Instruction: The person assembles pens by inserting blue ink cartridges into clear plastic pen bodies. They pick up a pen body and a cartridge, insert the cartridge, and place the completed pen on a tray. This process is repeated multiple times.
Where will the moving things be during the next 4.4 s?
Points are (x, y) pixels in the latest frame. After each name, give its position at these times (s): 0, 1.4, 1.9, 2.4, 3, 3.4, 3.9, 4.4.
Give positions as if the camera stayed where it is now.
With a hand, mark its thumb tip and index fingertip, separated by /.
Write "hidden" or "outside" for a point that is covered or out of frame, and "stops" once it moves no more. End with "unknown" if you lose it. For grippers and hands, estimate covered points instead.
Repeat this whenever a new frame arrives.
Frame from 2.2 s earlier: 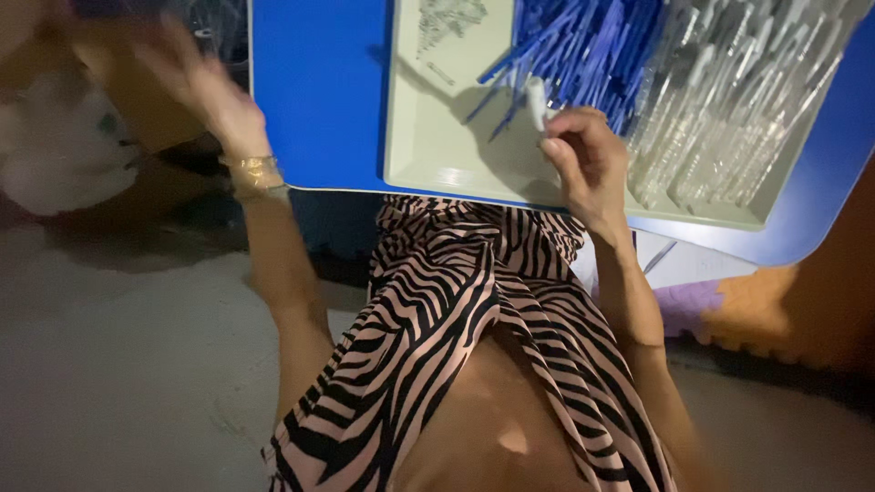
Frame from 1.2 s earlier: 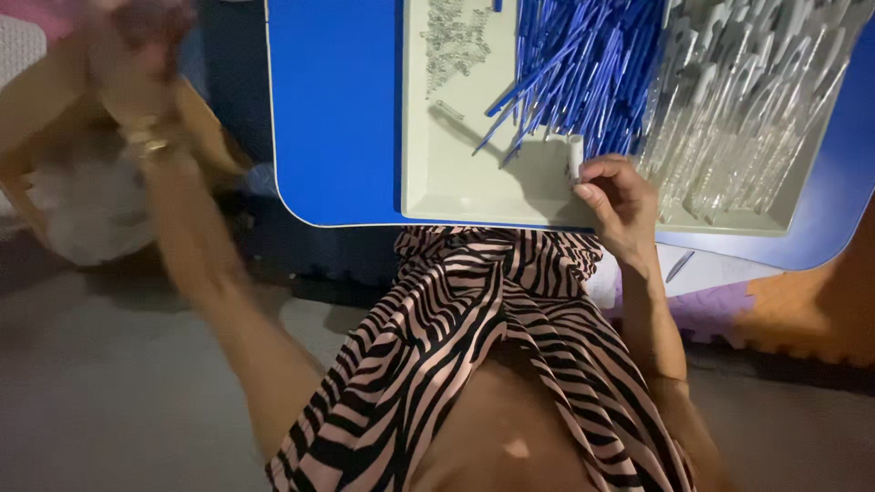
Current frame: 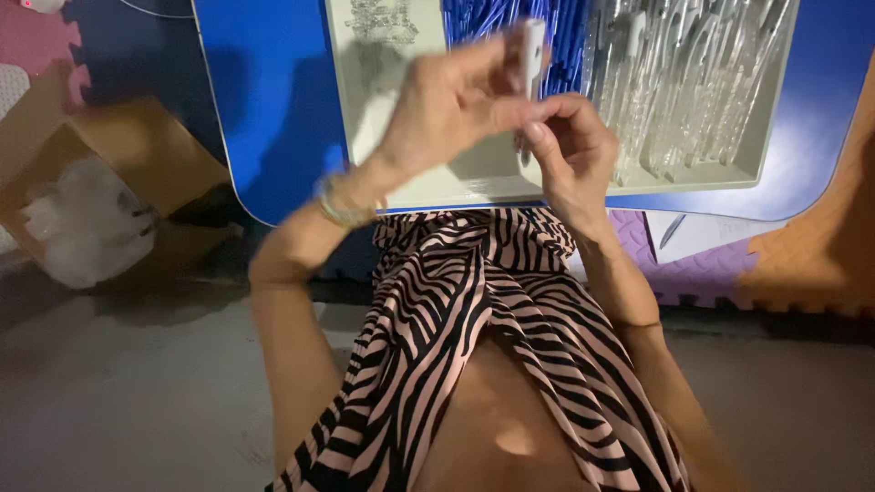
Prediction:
clear pen body with white clip: (529, 89) (394, 89) (381, 82) (399, 95) (433, 116) (432, 112) (447, 105) (464, 105)
short blue plastic tube: hidden hidden hidden hidden (493, 9) (484, 54) (501, 77) (516, 33)
left hand: (540, 101)/(543, 47) (372, 41)/(393, 38) (363, 56)/(375, 19) (381, 60)/(402, 28) (433, 81)/(452, 47) (446, 86)/(454, 46) (462, 101)/(471, 68) (466, 104)/(479, 56)
right hand: (529, 127)/(533, 119) (477, 56)/(478, 45) unknown

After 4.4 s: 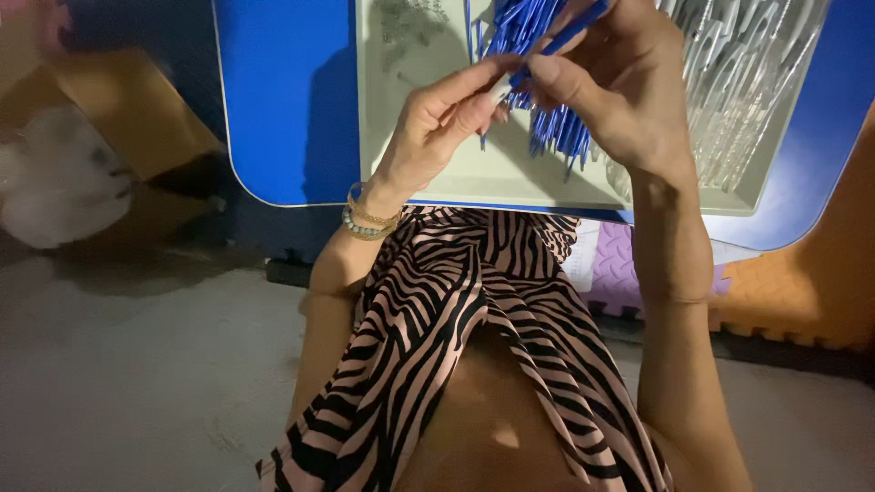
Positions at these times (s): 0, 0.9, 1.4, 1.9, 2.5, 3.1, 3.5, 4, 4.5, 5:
clear pen body with white clip: (489, 107) (493, 112) (493, 128) (515, 127) (535, 184) (540, 182) (538, 177) (529, 169) (530, 164) (535, 163)
short blue plastic tube: (561, 40) (562, 48) (553, 69) (573, 76) (604, 142) (604, 132) hidden hidden hidden hidden
left hand: (492, 105)/(511, 58) (493, 113)/(514, 74) (501, 114)/(526, 78) (523, 121)/(547, 81) (538, 183)/(566, 149) (550, 164)/(584, 134) (555, 163)/(586, 139) (546, 148)/(573, 123) stops
right hand: (536, 61)/(552, 41) (523, 81)/(539, 64) (569, 49)/(567, 37) (576, 60)/(580, 49) (593, 147)/(603, 125) (611, 128)/(606, 118) (600, 126)/(607, 123) (595, 121)/(595, 121) (592, 105)/(596, 103) (604, 111)/(591, 101)

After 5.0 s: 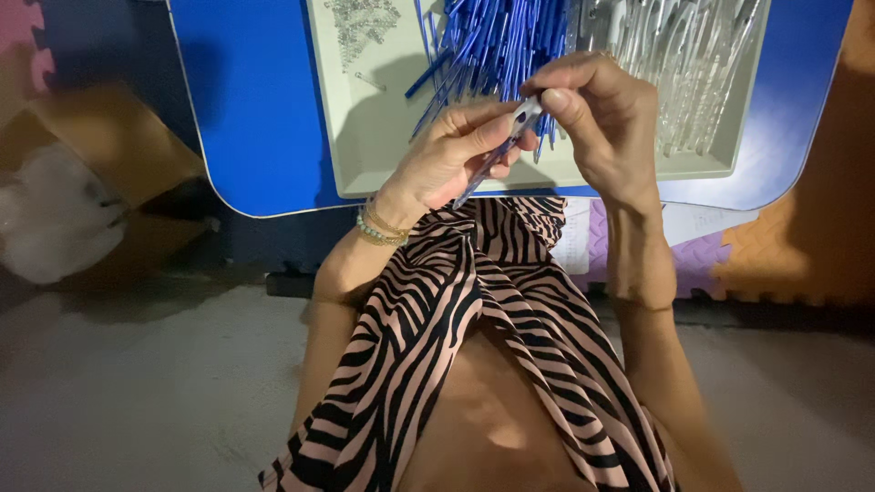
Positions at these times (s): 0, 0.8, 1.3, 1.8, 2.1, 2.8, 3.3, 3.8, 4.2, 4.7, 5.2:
clear pen body with white clip: (496, 152) (470, 133) (254, 73) (259, 68) stops
thin blue ink cartridge: hidden hidden hidden hidden hidden hidden hidden hidden (507, 107) (339, 68) (330, 59)
left hand: (506, 131)/(530, 113) (473, 125)/(495, 105) (246, 30)/(258, 36) (312, 18)/outside (443, 52)/(438, 24) (440, 64)/(435, 40) (432, 62)/(430, 56) (435, 73)/(432, 54) (507, 132)/(516, 114) (347, 69)/(353, 53) (337, 59)/(342, 41)
right hand: (547, 92)/(536, 84) (547, 79)/(539, 35) (715, 50)/(735, 34) (740, 82)/(752, 56) (740, 93)/(753, 73) (615, 69)/(650, 48) (563, 117)/(569, 110) (555, 122)/(550, 102) (519, 139)/(517, 123) outside (461, 17)/(468, 17)

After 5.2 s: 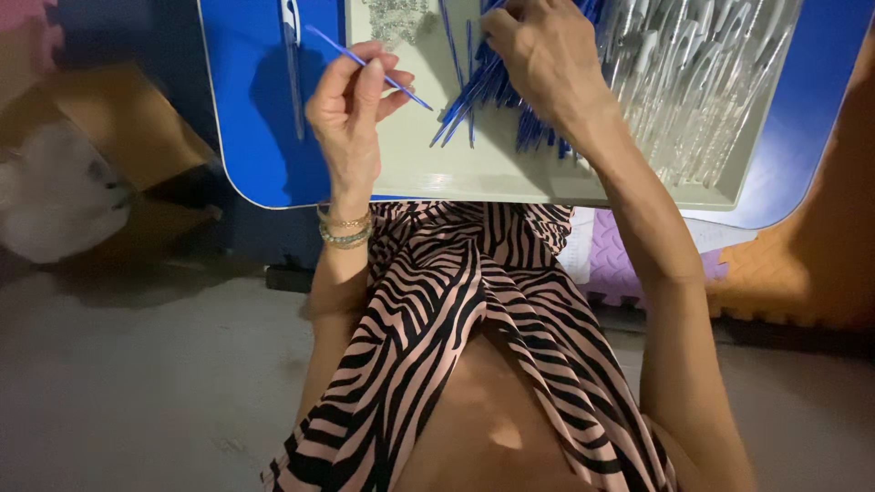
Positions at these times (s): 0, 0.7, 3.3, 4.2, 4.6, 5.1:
clear pen body with white clip: hidden hidden hidden hidden (595, 61) (522, 114)
thin blue ink cartridge: (369, 67) (399, 74) (418, 77) (431, 77) (440, 58) (432, 26)
left hand: (376, 68)/(382, 49) (407, 76)/(413, 58) (432, 86)/(423, 51) (454, 92)/(451, 71) (460, 76)/(460, 48) (431, 25)/(436, 19)
right hand: (497, 28)/(504, 29) (616, 77)/(639, 85) (779, 31)/(767, 40) (583, 80)/(600, 78) (595, 88)/(607, 67) (563, 154)/(563, 135)

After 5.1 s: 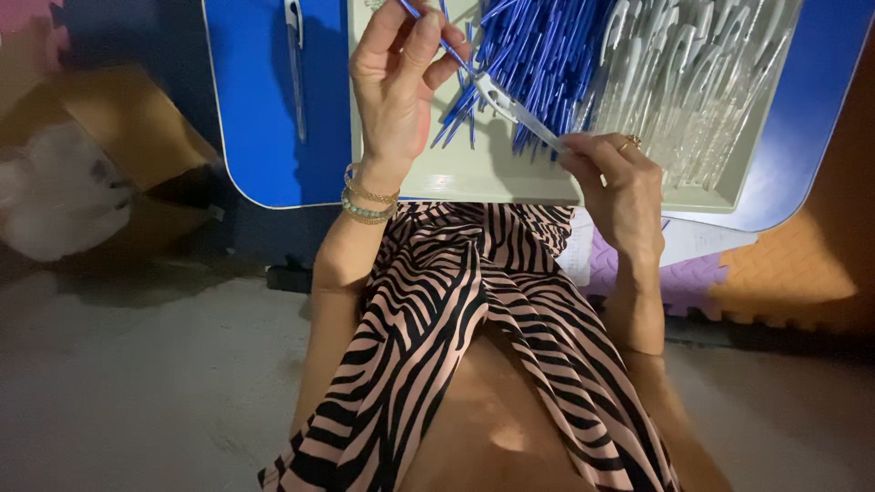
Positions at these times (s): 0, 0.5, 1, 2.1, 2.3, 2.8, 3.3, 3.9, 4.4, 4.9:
clear pen body with white clip: (524, 118) (499, 115) (492, 114) (369, 118) (373, 120) (408, 130) (462, 106) (477, 115) (506, 130) (506, 131)
thin blue ink cartridge: (435, 30) (451, 40) (458, 50) hidden hidden hidden hidden hidden hidden hidden
short blue plastic tube: hidden hidden hidden hidden hidden hidden (539, 21) (430, 73) stops
left hand: (434, 29)/(439, 23) (466, 61)/(472, 27) (464, 79)/(488, 49) (347, 85)/(337, 46) (350, 84)/(340, 50) (401, 87)/(403, 48) (487, 117)/(482, 62) (503, 123)/(507, 74) (516, 143)/(526, 94) (518, 143)/(526, 98)
right hand: (564, 157)/(564, 138) (535, 165)/(531, 145) (516, 163)/(514, 148) outside/(506, 27) (493, 34)/(497, 36) (508, 26)/(500, 43) (526, 51)/(546, 2) (552, 84)/(547, 59) (533, 117)/(552, 102) (537, 96)/(553, 88)

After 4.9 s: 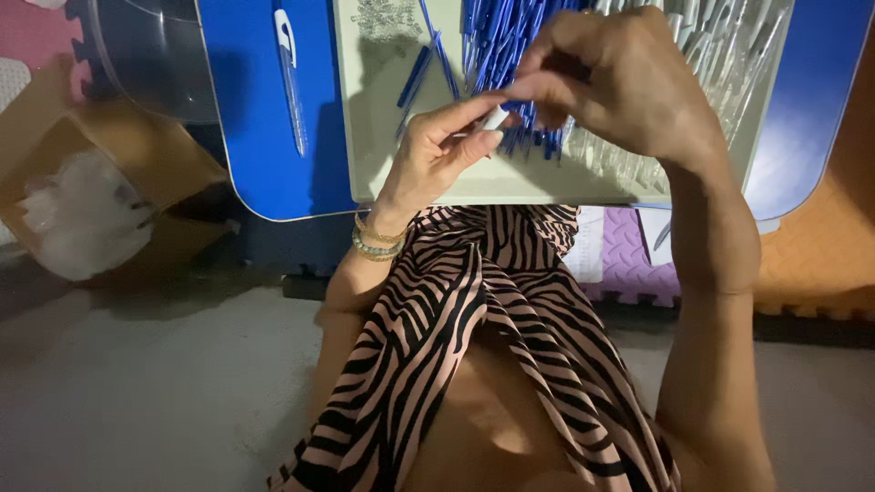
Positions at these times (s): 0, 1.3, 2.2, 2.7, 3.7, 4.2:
clear pen body with white clip: (485, 130) (487, 155) (478, 137) (481, 141) (467, 132) (327, 91)
short blue plastic tube: (517, 90) (526, 67) (494, 58) hidden hidden hidden
left hand: (498, 141)/(502, 95) (494, 120)/(518, 99) (475, 89)/(496, 57) (489, 115)/(514, 94) (470, 103)/(488, 65) (321, 63)/(332, 33)
right hand: (506, 93)/(523, 83) (520, 65)/(530, 32) (500, 48)/(489, 45) (512, 62)/(505, 60) (495, 70)/(480, 46) (556, 76)/(549, 73)

